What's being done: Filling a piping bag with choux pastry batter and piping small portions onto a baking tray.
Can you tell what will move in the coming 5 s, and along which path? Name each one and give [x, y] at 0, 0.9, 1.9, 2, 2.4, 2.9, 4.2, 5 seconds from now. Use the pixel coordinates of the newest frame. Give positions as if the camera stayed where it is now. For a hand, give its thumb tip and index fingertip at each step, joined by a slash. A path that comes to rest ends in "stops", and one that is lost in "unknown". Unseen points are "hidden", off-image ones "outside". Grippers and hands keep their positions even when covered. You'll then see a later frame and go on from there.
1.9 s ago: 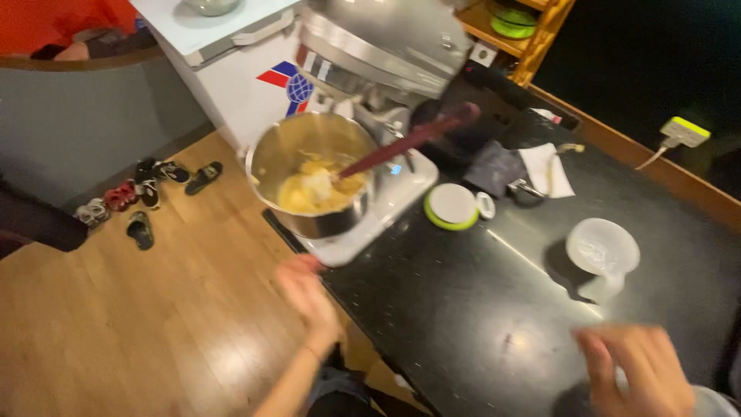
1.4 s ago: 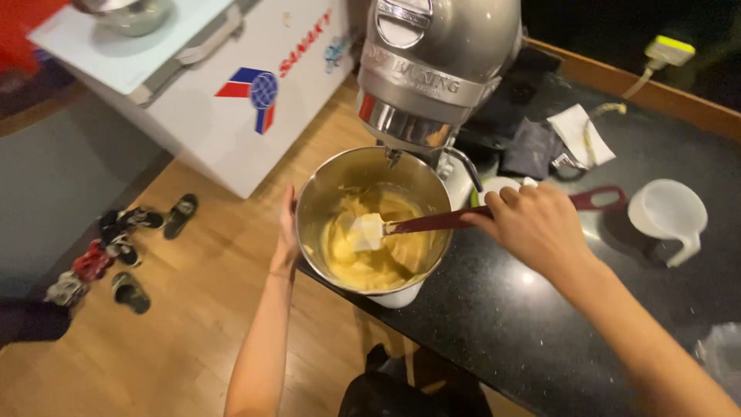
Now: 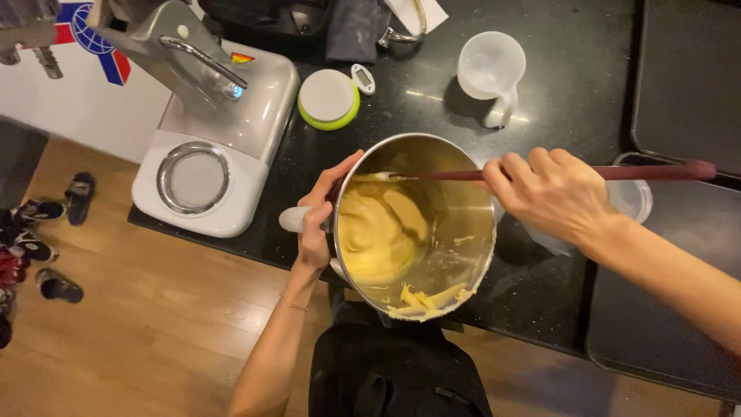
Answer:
steel mixing bowl: [415, 226] [372, 219] [379, 211] [381, 210] [420, 173] [476, 117] [461, 142] [461, 142]
spatula with maroon handle: [527, 174] [529, 201] [477, 283] [475, 279] [531, 226] [677, 85] [662, 125] outside
clear plastic jar: [614, 203] [614, 203] [614, 203] [614, 203] [614, 203] [614, 203] [637, 194] [626, 274]
clear plastic piping bag: [602, 208] [602, 208] [602, 208] [602, 208] [602, 208] [602, 208] [639, 201] [632, 307]
left hand: [327, 200]/[357, 157] [340, 177]/[377, 155] [323, 141]/[378, 135] [321, 135]/[375, 131] [310, 149]/[347, 125] [418, 182]/[408, 154] [651, 225]/[618, 157] [629, 292]/[549, 184]
right hand: [498, 171]/[509, 162] [481, 211]/[511, 198] [482, 284]/[490, 288] [491, 286]/[494, 291] [564, 239]/[558, 251] outside/[726, 155] [732, 142]/[718, 178] outside

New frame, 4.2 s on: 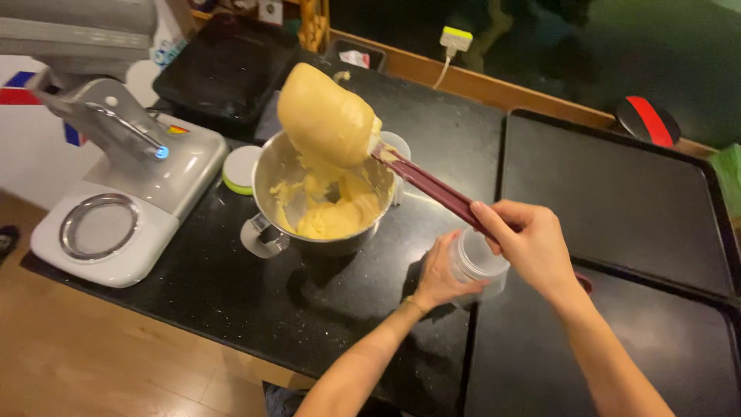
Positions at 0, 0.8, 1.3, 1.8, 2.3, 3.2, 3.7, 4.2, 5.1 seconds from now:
steel mixing bowl: [324, 191] [324, 191] [324, 191] [324, 191] [324, 191] [324, 191] [324, 191] [274, 162] [198, 166]
spatula with maroon handle: [440, 192] [496, 176] [567, 229] [672, 265] [696, 283] [671, 327] [649, 287] [404, 150] [357, 265]
clear plastic jar: [475, 259] [329, 256] [383, 202] [465, 200] [523, 209] [486, 250] [432, 282] [439, 278] [439, 278]
clear plastic piping bag: [477, 266] [338, 282] [390, 224] [467, 216] [520, 233] [487, 266] [435, 292] [435, 279] [435, 279]
left hand: [488, 288]/[455, 226] [326, 294]/[292, 209] [398, 254]/[343, 140] [502, 247]/[455, 119] [582, 278]/[522, 134] [521, 264]/[470, 209] [447, 307]/[418, 254] [262, 233]/[243, 212] [195, 171]/[237, 157]
right hand: [478, 207]/[481, 236] [586, 238]/[568, 246] [615, 331]/[624, 333] [735, 380]/[738, 367] [739, 376]/outside outside [731, 381]/[727, 385] [398, 151]/[400, 142] [346, 261]/[369, 260]

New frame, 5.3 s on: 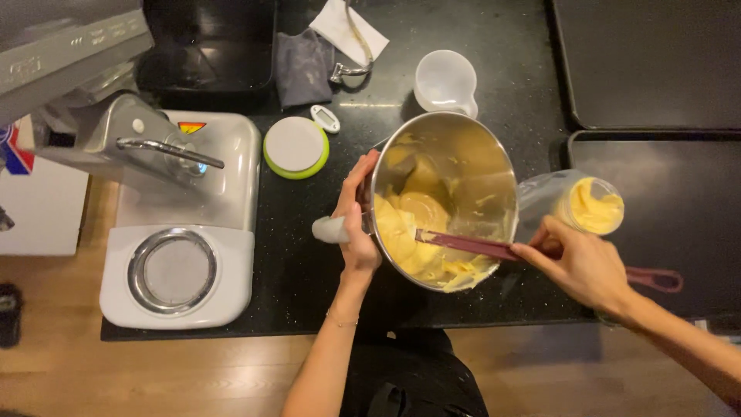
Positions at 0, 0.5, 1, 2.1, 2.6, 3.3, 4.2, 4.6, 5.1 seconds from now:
steel mixing bowl: [443, 203] [478, 214] [470, 194] [500, 195] stops
spatula with maroon handle: [527, 255] [497, 269] [539, 222] [641, 92] [674, 48] outside [707, 113] outside outside
clear plastic jar: [573, 206] [573, 206] [573, 206] [577, 237] [487, 325] [498, 281] [580, 200] [661, 193] [708, 215]
clear plastic piping bag: [564, 205] [564, 205] [564, 205] [580, 243] [484, 325] [476, 291] [524, 203] [599, 182] [650, 220]
left hand: [357, 202]/[375, 161] [386, 218]/[395, 171] [376, 232]/[367, 199] [650, 268]/[572, 220] [572, 379]/[487, 324] [566, 360]/[488, 257] [676, 255]/[581, 121] outside/[686, 137] outside/[701, 176]
right hand: [520, 252]/[540, 250] [536, 288]/[544, 297] [596, 249]/[601, 257] outside/[725, 140] outside outside outside outside unknown

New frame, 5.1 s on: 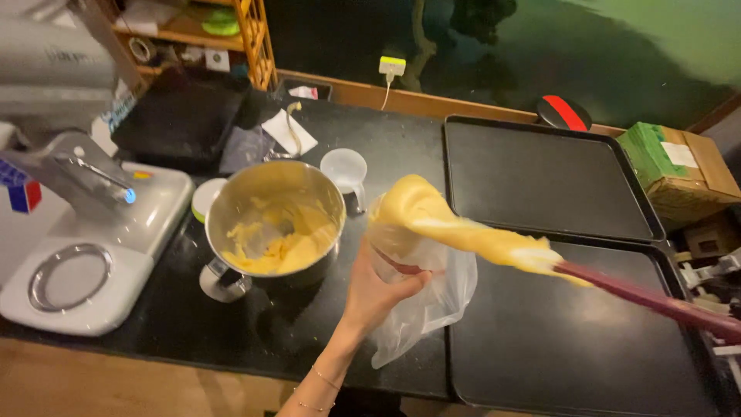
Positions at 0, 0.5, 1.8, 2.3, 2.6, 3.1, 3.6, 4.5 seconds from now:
spatula with maroon handle: [479, 193] [498, 194] [343, 185] stops
clear plastic jar: [415, 261] [385, 301] [365, 293] [363, 286] stops
clear plastic piping bag: [421, 278] [393, 307] [370, 289] [372, 272] [352, 242] [365, 130] [659, 204] [653, 252]
left hand: [425, 276]/[399, 226] [403, 325]/[359, 268] [330, 285]/[342, 285] [334, 259]/[349, 243] [298, 219]/[313, 213] [211, 30]/outside [663, 172]/[659, 164] [693, 155]/[697, 159]

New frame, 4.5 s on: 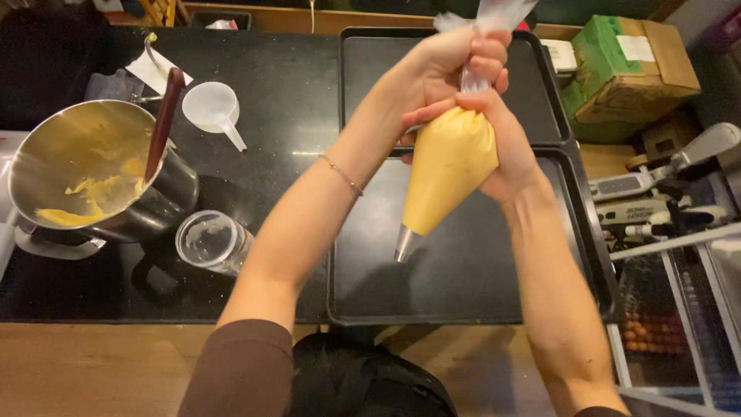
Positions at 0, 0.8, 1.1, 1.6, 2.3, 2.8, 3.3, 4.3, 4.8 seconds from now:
clear plastic piping bag: [452, 162] [443, 135] [428, 134] [429, 151] [401, 152] [404, 154] [405, 154] [402, 143] [402, 144]
left hand: [500, 38]/[499, 40] [430, 133]/[425, 128] [380, 131]/[386, 132] [370, 146]/[382, 140] [380, 160]/[402, 154] [379, 158]/[403, 153] [380, 157]/[403, 154] [377, 151]/[396, 147] [379, 150]/[401, 148]
right hand: [460, 96]/[412, 125] [464, 119]/[459, 120] [476, 130]/[461, 132] [464, 136]/[451, 139] [422, 132]/[417, 144] [434, 137]/[426, 149] [439, 137]/[430, 152] unknown

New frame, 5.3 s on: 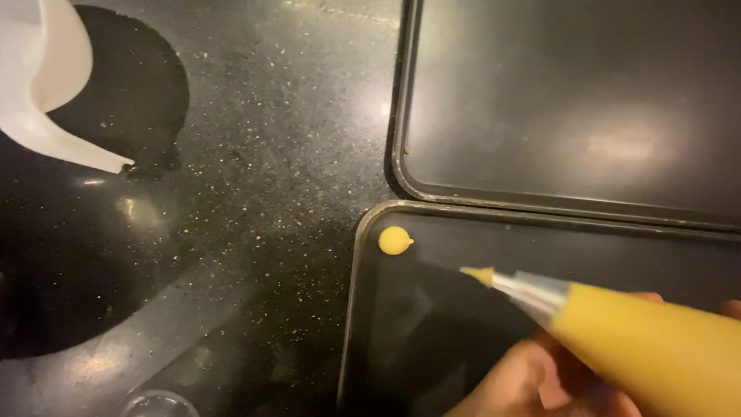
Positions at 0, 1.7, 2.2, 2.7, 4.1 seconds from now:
clear plastic piping bag: [648, 347] [622, 320] [619, 313] [648, 339] [684, 323]
left hand: [587, 358]/[613, 295] [558, 315]/[604, 289] [566, 313]/[605, 288] [610, 328]/[646, 309] [639, 326]/[663, 290]
right hand: [680, 372]/[653, 371] outside/[698, 355] unknown

